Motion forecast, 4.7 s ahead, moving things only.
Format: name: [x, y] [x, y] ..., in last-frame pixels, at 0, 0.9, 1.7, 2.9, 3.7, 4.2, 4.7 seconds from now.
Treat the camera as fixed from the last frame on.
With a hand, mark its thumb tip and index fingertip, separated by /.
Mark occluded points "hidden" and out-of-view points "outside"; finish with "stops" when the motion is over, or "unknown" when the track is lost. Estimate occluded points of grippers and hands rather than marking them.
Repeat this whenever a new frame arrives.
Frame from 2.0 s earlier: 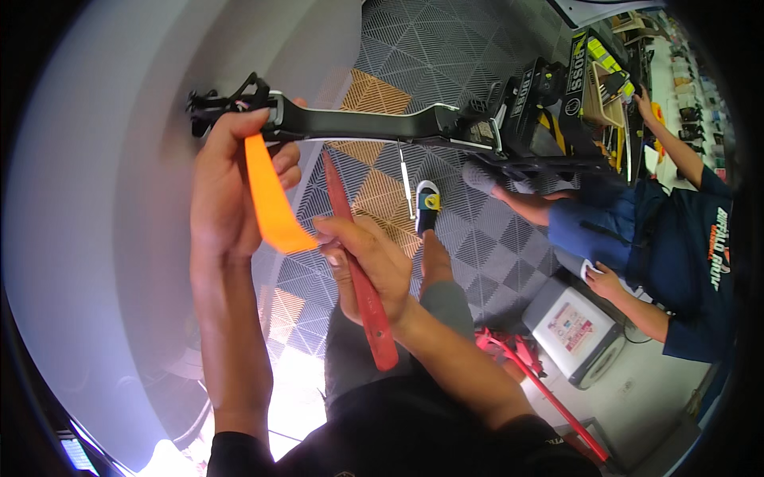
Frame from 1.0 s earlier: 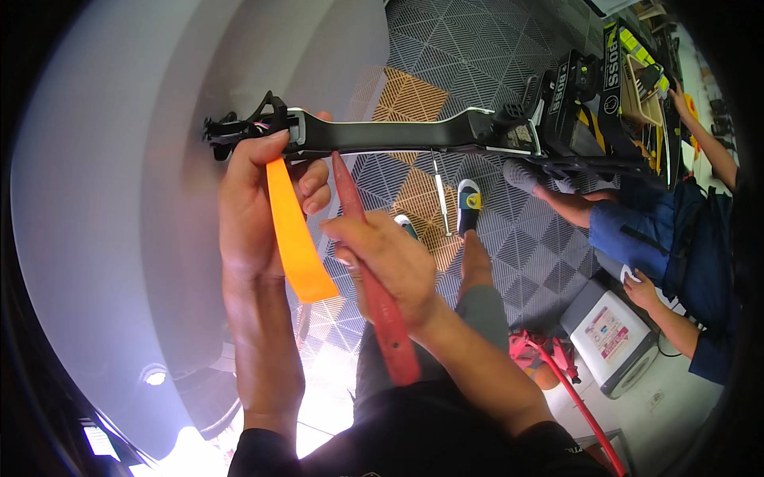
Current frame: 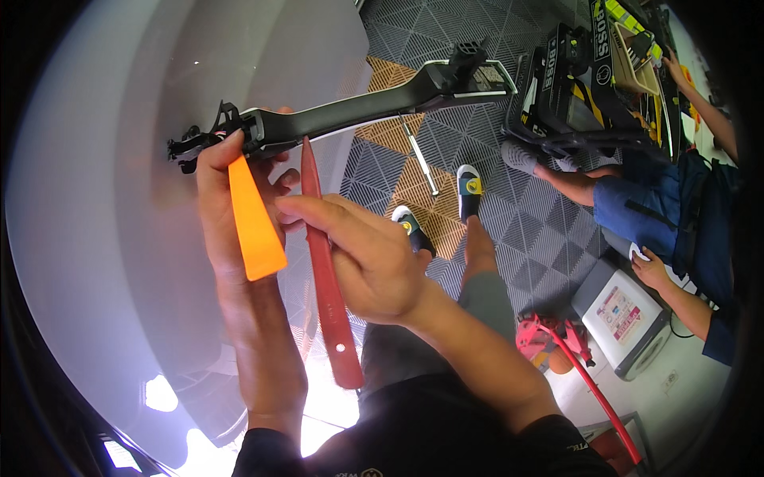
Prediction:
black car door handle with white trim: [346, 113] [351, 113] [356, 119] [360, 115] [325, 140] [335, 141] [335, 146]
orange plastic pry tool: [252, 219] [283, 228] [263, 241] [295, 237] [258, 247] [261, 250] [252, 250]
red plastic pry tool: [326, 272] [369, 259] [308, 261] [340, 251] [322, 255] stops
left hand: [225, 138]/[260, 115] [239, 144]/[272, 106] [267, 125]/[280, 105] [257, 165]/[289, 97] [238, 175]/[267, 126] stops
right hand: [308, 243]/[294, 200] [325, 177]/[309, 184] [241, 192]/[260, 198] [273, 182]/[284, 189] [283, 195]/[279, 247] [268, 183]/[275, 222] [258, 169]/[263, 210]

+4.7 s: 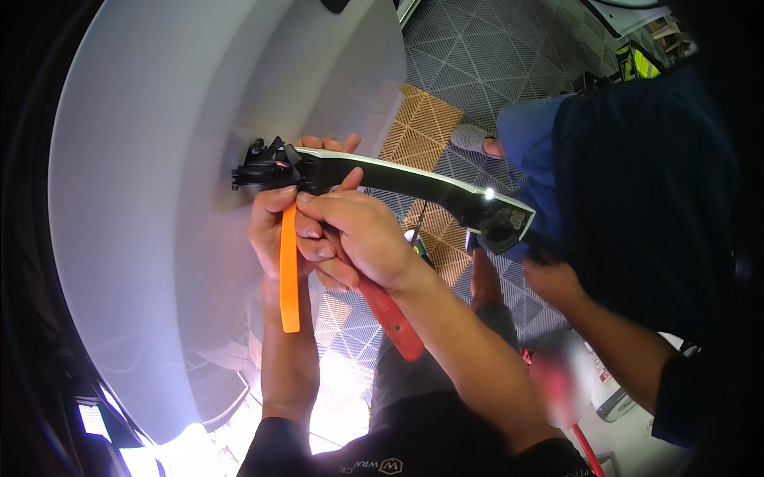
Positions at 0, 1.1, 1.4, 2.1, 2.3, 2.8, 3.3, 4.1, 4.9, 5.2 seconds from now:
black car door handle with white trim: [388, 178] [392, 172] [394, 169] [386, 134] [381, 123] [373, 118] [381, 142] [384, 102] [304, 98] [256, 120]
orange plastic pry tool: [289, 267] [243, 240] [222, 242] [472, 285] [440, 282] [463, 212] [413, 136] [390, 140] [669, 169] [658, 176]
red plastic pry tool: [368, 289] [371, 282] [367, 275] [464, 215] [419, 9] outside [364, 79] outside [155, 162] [153, 169]
left hand: [283, 190]/[318, 140] [282, 169]/[319, 131] [271, 173]/[310, 131] [329, 190]/[328, 110] [337, 159]/[331, 101] [310, 143]/[319, 91] [351, 144]/[365, 96] [346, 124]/[339, 86] [220, 184]/[230, 145] [198, 191]/[219, 156]
right hand: [308, 187]/[310, 232] [244, 276]/[261, 236] [237, 267]/[243, 246] [489, 309]/[482, 277] [456, 302]/[441, 274] [461, 234]/[439, 209] [485, 98]/[426, 99] [455, 107]/[426, 97] [672, 177]/[668, 164] [656, 176]/[655, 171]

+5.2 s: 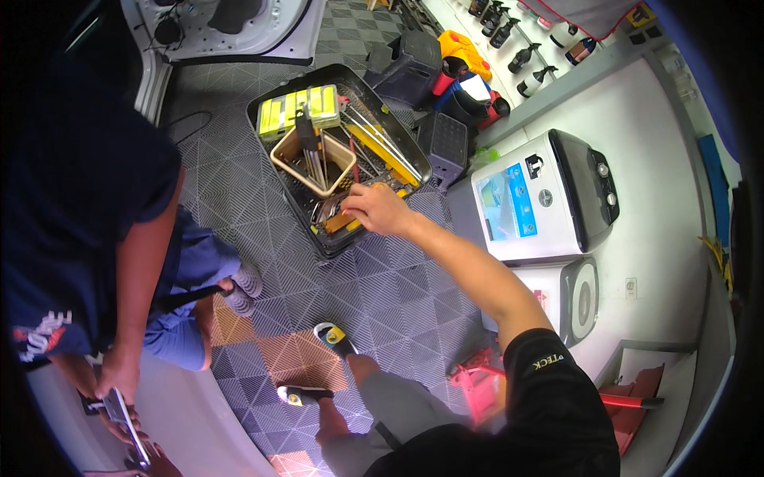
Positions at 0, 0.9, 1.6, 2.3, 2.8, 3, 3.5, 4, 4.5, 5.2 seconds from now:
black car door handle with white trim: [122, 423] [140, 423] [141, 421] [138, 427] [140, 418] [138, 425] [133, 423] [134, 415] [132, 416] [128, 418]
orange plastic pry tool: [350, 212] [371, 212] hidden hidden hidden hidden hidden hidden hidden hidden
red plastic pry tool: [111, 465] [117, 475] [99, 409] [119, 419] [115, 411] [110, 418] [106, 416] [100, 410] [104, 411] [99, 420]
yellow triangular plastic scraper: [380, 149] [389, 101] outside outside [168, 473] [168, 472] stops
left hand: [131, 467]/[125, 448] [138, 469]/[130, 448] [143, 447]/[131, 424] [145, 451]/[129, 426] [146, 447]/[135, 426] [142, 450]/[130, 425] stops
right hand: [349, 214]/[347, 209] [396, 119]/[402, 114] [185, 475]/[179, 466] [161, 459]/[156, 456] [154, 455]/[152, 456] [156, 453]/[154, 458] [157, 448]/[150, 440] [156, 449]/[153, 449] [159, 450]/[152, 450] [155, 447]/[148, 444]

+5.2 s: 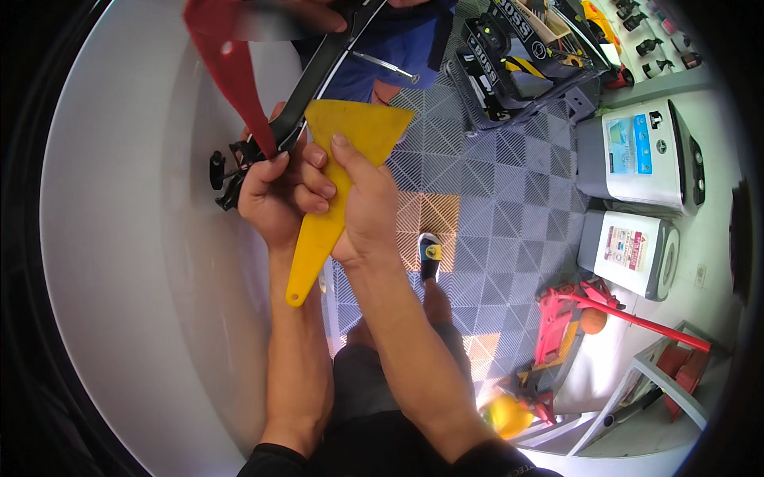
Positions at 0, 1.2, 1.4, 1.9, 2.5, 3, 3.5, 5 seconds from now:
black car door handle with white trim: [313, 81] [303, 75] [300, 74] [309, 69] [299, 73] [303, 71] stops
red plastic pry tool: [235, 74] [206, 73] [188, 65] [182, 69] [164, 77] [205, 77] [210, 85] [202, 91]
yellow triangular plastic scraper: [335, 181] [330, 177] [331, 177] [332, 169] [329, 171] [322, 155] [322, 147] [329, 138]
left hand: [274, 161]/[273, 112] [286, 117]/[279, 101] [285, 117]/[278, 100] [282, 119]/[272, 104] [280, 117]/[268, 103] [279, 124]/[269, 106] [282, 122]/[272, 103] [283, 131]/[267, 111]
right hand: [339, 134]/[323, 129] [323, 138]/[307, 134] [328, 132]/[308, 133] [318, 135]/[307, 139] [333, 129]/[315, 140] [321, 111]/[307, 132] [312, 104]/[304, 106] [312, 111]/[302, 128]

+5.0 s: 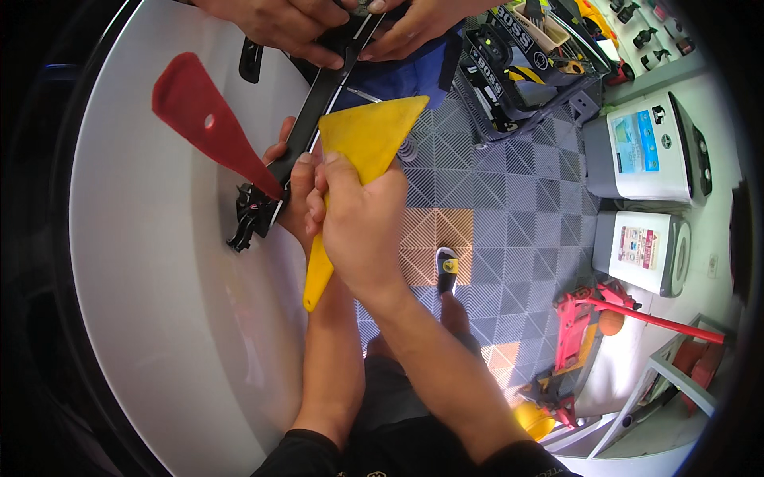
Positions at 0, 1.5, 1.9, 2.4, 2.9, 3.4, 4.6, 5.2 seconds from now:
black car door handle with white trim: [318, 103] [314, 104] [303, 101] [304, 100] [308, 100] [302, 105] [300, 107] [306, 126]
red plastic pry tool: [217, 131] [211, 135] [198, 137] [224, 140] [220, 161] [187, 192] [190, 237] [248, 206]
yellow triangular plastic scraper: [349, 179] [363, 158] [360, 131] [355, 140] [356, 147] [358, 148] [362, 152] [358, 161]
left hand: [301, 168]/[284, 149] [302, 159]/[282, 142] [297, 150]/[279, 135] [302, 151]/[278, 136] [296, 161]/[277, 146] [284, 169]/[266, 148] [283, 170]/[263, 152] [298, 179]/[275, 160]
right hand: [330, 153]/[322, 170] [343, 125]/[346, 134] [333, 112]/[330, 112] [328, 113]/[331, 124] [332, 119]/[334, 129] [330, 119]/[333, 133] [333, 126]/[336, 146] [332, 139]/[340, 150]

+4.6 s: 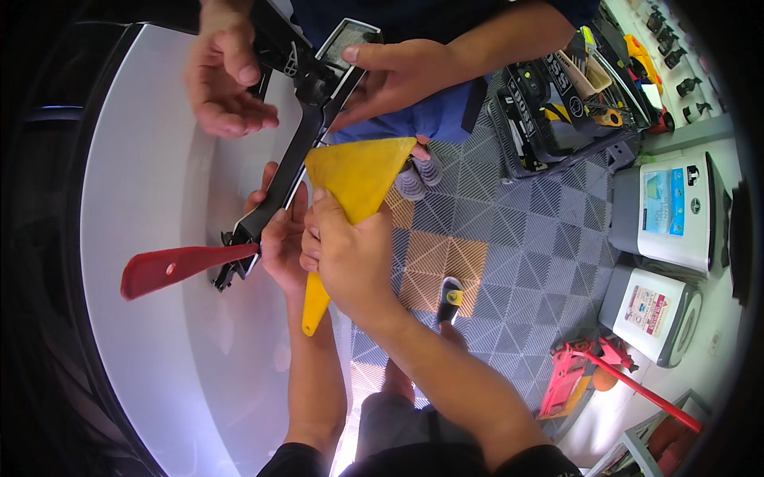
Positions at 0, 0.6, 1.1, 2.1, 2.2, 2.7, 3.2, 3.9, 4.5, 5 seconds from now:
black car door handle with white trim: [298, 149] [305, 165] [321, 165] [331, 176] [333, 178] [339, 185] [343, 185] stops
red plastic pry tool: [187, 264] [244, 236] [274, 253] [344, 289] [346, 300] [348, 320] [356, 326] [352, 333] [351, 338] [342, 333]
yellow triangular plastic scraper: [343, 215] [343, 217] [358, 219] [375, 224] [378, 228] [380, 220] [380, 226] [378, 234] [382, 243] [376, 239]
left hand: [275, 212]/[260, 191] [291, 219]/[274, 194] [308, 218]/[288, 199] [320, 222]/[299, 206] [320, 226]/[299, 211] [322, 234]/[299, 217] [325, 239]/[302, 222] stops
right hand: [317, 185]/[317, 207] [321, 192]/[327, 204] [344, 192]/[345, 202] [360, 199]/[362, 212] [364, 201]/[364, 219] [366, 205]/[366, 220] [371, 210]/[370, 223] [370, 214]/[368, 224] [375, 220]/[374, 236] [370, 219]/[363, 229]

